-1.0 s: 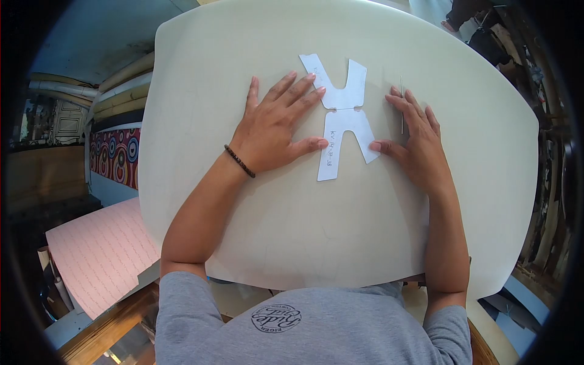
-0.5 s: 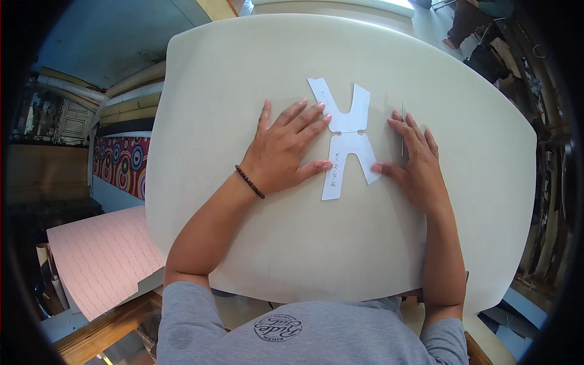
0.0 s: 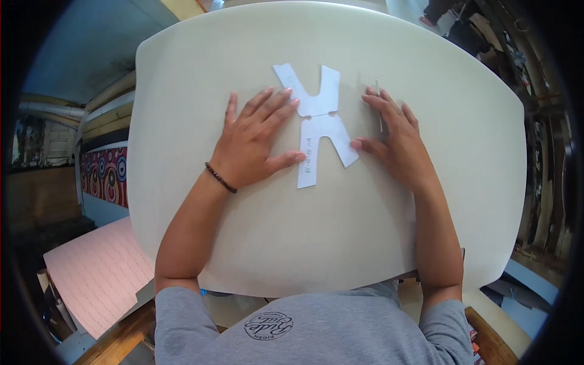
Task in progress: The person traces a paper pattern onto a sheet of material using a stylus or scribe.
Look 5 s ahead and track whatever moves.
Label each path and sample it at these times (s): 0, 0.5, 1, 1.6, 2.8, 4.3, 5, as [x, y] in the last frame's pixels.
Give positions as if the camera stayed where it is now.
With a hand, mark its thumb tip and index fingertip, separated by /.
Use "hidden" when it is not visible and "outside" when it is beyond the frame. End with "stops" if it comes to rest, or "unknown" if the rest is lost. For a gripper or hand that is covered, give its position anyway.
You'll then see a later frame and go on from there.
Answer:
thin silver stylus: [380, 109] [380, 105] [440, 103] [310, 173] [314, 104] [276, 45] [298, 57]
left hand: [299, 155]/[295, 101] [300, 160]/[295, 103] [303, 154]/[296, 103] [304, 142]/[296, 101] [302, 169]/[286, 101] [305, 172]/[298, 111] [305, 174]/[306, 112]
right hand: [353, 144]/[367, 99] [352, 148]/[369, 97] [441, 93]/[424, 93] [295, 179]/[304, 174] [298, 108]/[307, 107] [267, 49]/[274, 52] [291, 52]/[296, 55]

